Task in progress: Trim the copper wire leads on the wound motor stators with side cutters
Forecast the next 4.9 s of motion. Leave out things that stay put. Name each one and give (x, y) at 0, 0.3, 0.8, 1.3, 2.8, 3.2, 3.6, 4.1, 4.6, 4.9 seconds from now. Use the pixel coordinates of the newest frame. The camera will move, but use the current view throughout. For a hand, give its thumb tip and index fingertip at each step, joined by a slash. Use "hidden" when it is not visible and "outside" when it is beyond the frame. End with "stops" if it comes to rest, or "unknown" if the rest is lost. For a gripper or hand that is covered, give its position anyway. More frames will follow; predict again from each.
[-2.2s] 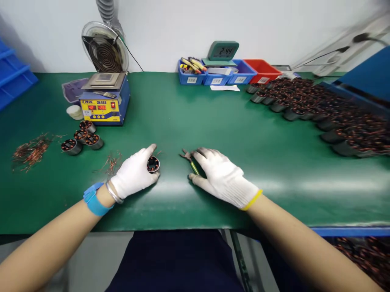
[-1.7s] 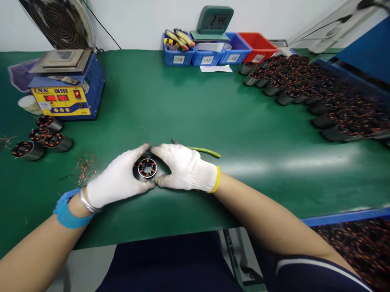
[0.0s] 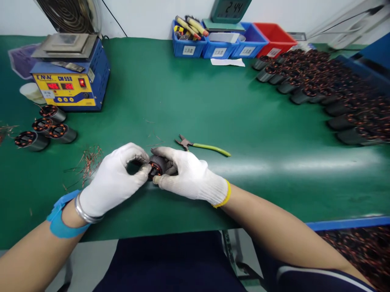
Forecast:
green-handled side cutters: (193, 147) (193, 147) (193, 147) (193, 147) (193, 147) (193, 147) (193, 147) (183, 158) (181, 177) (176, 177)
copper-wound motor stator: (157, 168) (155, 173) (154, 184) (151, 189) (147, 181) (148, 192) (149, 191) (144, 190) stops
left hand: (147, 163)/(147, 162) (151, 163)/(146, 146) (147, 165)/(146, 155) (127, 152)/(122, 169) (149, 180)/(149, 176) (152, 186)/(146, 180) (155, 181)/(157, 156) (154, 173)/(155, 151) (155, 178)/(160, 153) (156, 175)/(159, 152)
right hand: (155, 179)/(151, 151) (156, 185)/(146, 159) (158, 198)/(142, 172) (155, 201)/(139, 176) (150, 176)/(151, 173) (171, 129)/(163, 133) (193, 183)/(201, 148) (197, 165)/(186, 147) (202, 187)/(185, 163) (194, 185)/(181, 164)

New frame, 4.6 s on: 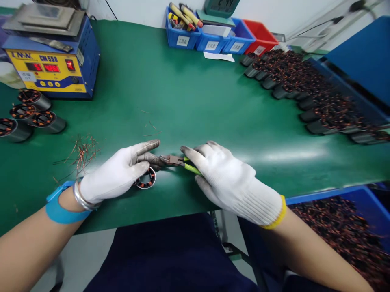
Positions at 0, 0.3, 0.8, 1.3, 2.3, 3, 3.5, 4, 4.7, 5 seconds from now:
green-handled side cutters: (182, 163) (177, 163) (170, 156) (170, 150) hidden (201, 142) stops
copper-wound motor stator: (49, 122) (49, 122) (49, 122) (49, 122) (43, 121) (140, 157) (142, 156) (138, 156) (133, 169) (142, 162)
left hand: (157, 164)/(159, 141) (157, 162)/(158, 141) (157, 165)/(159, 138) (150, 159)/(152, 130) (67, 129)/(47, 120) (139, 164)/(141, 157) (147, 162)/(138, 127) (146, 161)/(140, 152) (131, 142)/(117, 105) (148, 168)/(141, 131)
right hand: (200, 172)/(184, 151) (193, 171)/(179, 152) (187, 160)/(175, 143) (183, 156)/(176, 139) unknown

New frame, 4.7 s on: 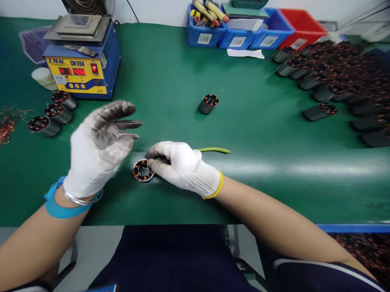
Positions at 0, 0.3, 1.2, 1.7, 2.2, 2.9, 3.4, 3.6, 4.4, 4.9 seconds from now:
copper-wound motor stator: (143, 170) (152, 164) (152, 158) (152, 160) (154, 161) (152, 161) (151, 163) (153, 164) (160, 166) (155, 166)
left hand: (143, 145)/(132, 108) (158, 170)/(154, 133) (161, 164)/(147, 126) (161, 164)/(153, 123) (159, 167)/(156, 125) (155, 168)/(159, 132) (160, 167)/(161, 151) (160, 165)/(162, 158) (160, 165)/(163, 162) (160, 166)/(159, 133)
right hand: (150, 161)/(146, 156) (165, 152)/(163, 152) (165, 150)/(170, 147) (169, 156)/(167, 149) (170, 155)/(170, 158) (188, 157)/(185, 154) (166, 164)/(165, 159) (174, 162)/(175, 164) (165, 167)/(172, 174) (168, 170)/(168, 177)

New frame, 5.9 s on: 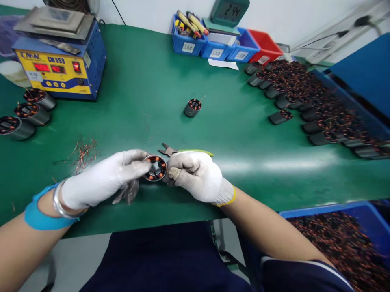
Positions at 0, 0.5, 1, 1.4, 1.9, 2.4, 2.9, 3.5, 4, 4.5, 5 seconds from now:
green-handled side cutters: (178, 152) (178, 152) (178, 152) (178, 152) (178, 152) (167, 160) (157, 162) (157, 161) (146, 145) (167, 128) (166, 133)
copper-wound motor stator: (155, 169) (152, 171) (149, 173) (142, 166) (135, 168) (128, 174) (128, 176) (129, 176) (146, 176) (152, 155) (154, 153)
left hand: (153, 163)/(154, 167) (150, 158)/(150, 172) (152, 180)/(160, 163) (150, 172)/(152, 155) (143, 171)/(141, 160) (140, 161)/(143, 159) (139, 161)/(147, 162) (141, 168)/(134, 155) (146, 175)/(152, 163) (140, 160)/(133, 153) (146, 159)/(149, 141)
right hand: (167, 171)/(168, 178) (165, 177)/(168, 182) (162, 172)/(164, 178) (162, 170)/(155, 157) (184, 189)/(190, 144) (187, 166)/(177, 147) (179, 172)/(170, 146) (174, 170)/(169, 155) (148, 172)/(152, 158) (148, 161)/(158, 145) (151, 160)/(158, 140)

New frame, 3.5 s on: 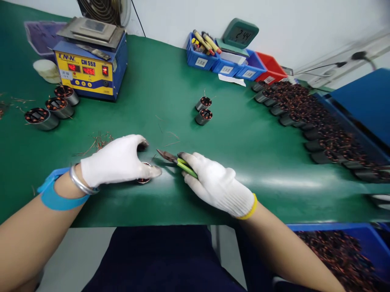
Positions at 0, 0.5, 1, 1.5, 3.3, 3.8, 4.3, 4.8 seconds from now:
green-handled side cutters: (177, 161) (172, 145) (195, 132) (193, 136) (189, 126) (181, 144) (173, 165) (162, 190)
copper-wound motor stator: (144, 174) (160, 176) (170, 156) (173, 154) (175, 149) (172, 149) (168, 148) (157, 165)
left hand: (157, 167)/(149, 155) (160, 174)/(166, 164) (158, 160)/(152, 153) (165, 159)/(168, 143) (132, 123)/(129, 138) (157, 139)/(143, 144) (169, 144)/(160, 137) (162, 153)/(161, 156)
right hand: (187, 173)/(180, 159) (163, 172)/(167, 159) (166, 161)/(174, 147) (168, 161)/(174, 143) (173, 144)/(174, 140) unknown

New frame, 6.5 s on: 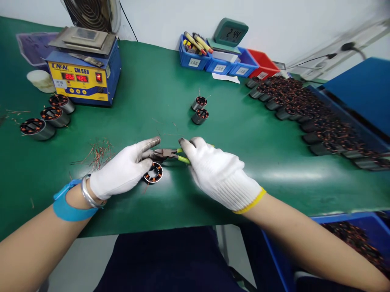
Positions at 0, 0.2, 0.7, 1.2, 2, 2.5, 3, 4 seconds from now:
green-handled side cutters: (174, 155) (173, 155) (170, 150) (180, 143) (223, 168) (274, 156) (191, 166) (201, 153)
copper-wound motor stator: (152, 173) (153, 173) (152, 173) (153, 174) (230, 159) (312, 137) hidden hidden
copper-wound motor stator: (37, 129) (37, 129) (37, 129) (37, 129) hidden hidden hidden (150, 162)
left hand: (158, 162)/(162, 138) (157, 160)/(162, 138) (156, 162)/(160, 138) (143, 149)/(141, 121) unknown
right hand: (194, 158)/(186, 144) (189, 157)/(188, 151) (192, 141)/(187, 139) (188, 151)/(185, 137) (229, 172)/(227, 159) (277, 161)/(282, 143) (190, 169)/(193, 150) (158, 159)/(160, 157)

